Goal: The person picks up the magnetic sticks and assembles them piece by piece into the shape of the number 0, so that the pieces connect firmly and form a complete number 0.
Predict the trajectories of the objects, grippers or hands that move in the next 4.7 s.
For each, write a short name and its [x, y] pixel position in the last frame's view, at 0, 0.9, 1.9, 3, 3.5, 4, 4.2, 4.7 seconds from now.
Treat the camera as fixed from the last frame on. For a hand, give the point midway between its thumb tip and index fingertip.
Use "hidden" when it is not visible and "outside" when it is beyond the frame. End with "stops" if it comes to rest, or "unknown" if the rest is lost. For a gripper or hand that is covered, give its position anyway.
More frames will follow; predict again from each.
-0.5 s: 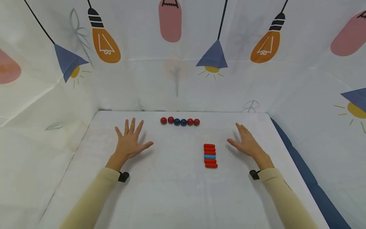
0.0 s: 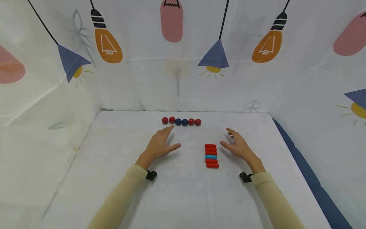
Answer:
red magnetic stick: [210, 146] [210, 146] [211, 146] [196, 143] [186, 145] stops
left hand: [177, 136] [206, 143] [208, 145] [193, 144] [183, 147] stops
right hand: [225, 137] [216, 147] [216, 146] [199, 144] [190, 147] [188, 148] stops

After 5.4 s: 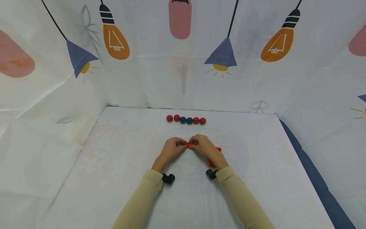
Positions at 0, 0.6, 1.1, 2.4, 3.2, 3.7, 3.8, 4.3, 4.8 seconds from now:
red magnetic ball: [169, 118] [169, 118] [169, 118] [169, 118] [168, 123] [171, 125] [172, 126] [176, 135] [179, 143]
left hand: [187, 146] [187, 146] [184, 143] [170, 119] [168, 122] [170, 125] [172, 126] [175, 136] [179, 145]

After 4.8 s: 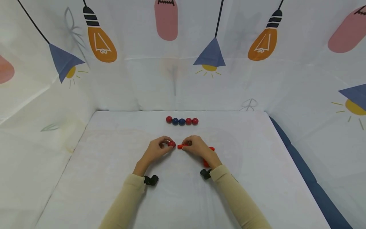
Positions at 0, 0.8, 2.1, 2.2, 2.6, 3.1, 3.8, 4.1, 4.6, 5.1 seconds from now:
right hand: [182, 148] [182, 148] [181, 147] [180, 147] [181, 148] [187, 142] [197, 131] [199, 126] [198, 120] [196, 120]

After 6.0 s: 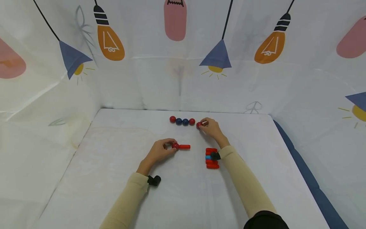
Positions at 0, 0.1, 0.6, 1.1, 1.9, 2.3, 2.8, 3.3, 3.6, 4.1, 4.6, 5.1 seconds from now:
red magnetic ball: [199, 125] [199, 127] [200, 131] [197, 137] [196, 145] [194, 150] [194, 148] [195, 145] stops
right hand: [201, 125] [202, 126] [202, 132] [198, 138] [197, 147] [196, 148] [194, 150] [194, 147] [194, 145] [198, 144] [212, 147] [216, 151]

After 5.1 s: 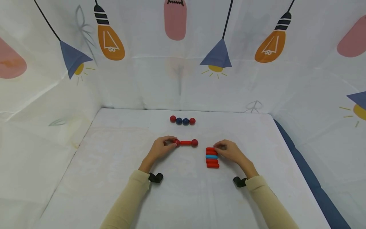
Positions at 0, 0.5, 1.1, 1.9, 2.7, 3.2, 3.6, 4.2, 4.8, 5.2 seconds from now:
red magnetic ball: [194, 143] [194, 142] [192, 139] [193, 136] stops
red magnetic stick: [212, 149] [211, 149] [212, 148] [211, 145] [197, 144] [190, 144] [188, 143] [185, 143] stops
left hand: [176, 143] [176, 143] [175, 139] [175, 135] stops
right hand: [216, 150] [216, 151] [217, 150] [215, 148] [200, 146] [193, 147] [190, 146] [187, 146] stops

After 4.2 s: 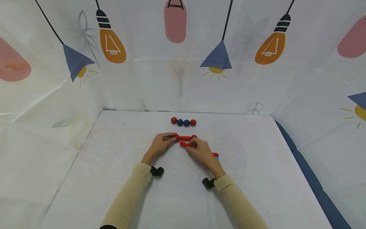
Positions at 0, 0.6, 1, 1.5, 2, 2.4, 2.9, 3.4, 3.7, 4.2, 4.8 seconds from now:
red magnetic stick: [185, 144] [184, 143] [184, 143] [181, 145] [178, 146] stops
right hand: [188, 148] [185, 146] [186, 145] [184, 148] [179, 149] [177, 149] [176, 149] [177, 148] [181, 142] [191, 131] [200, 122]

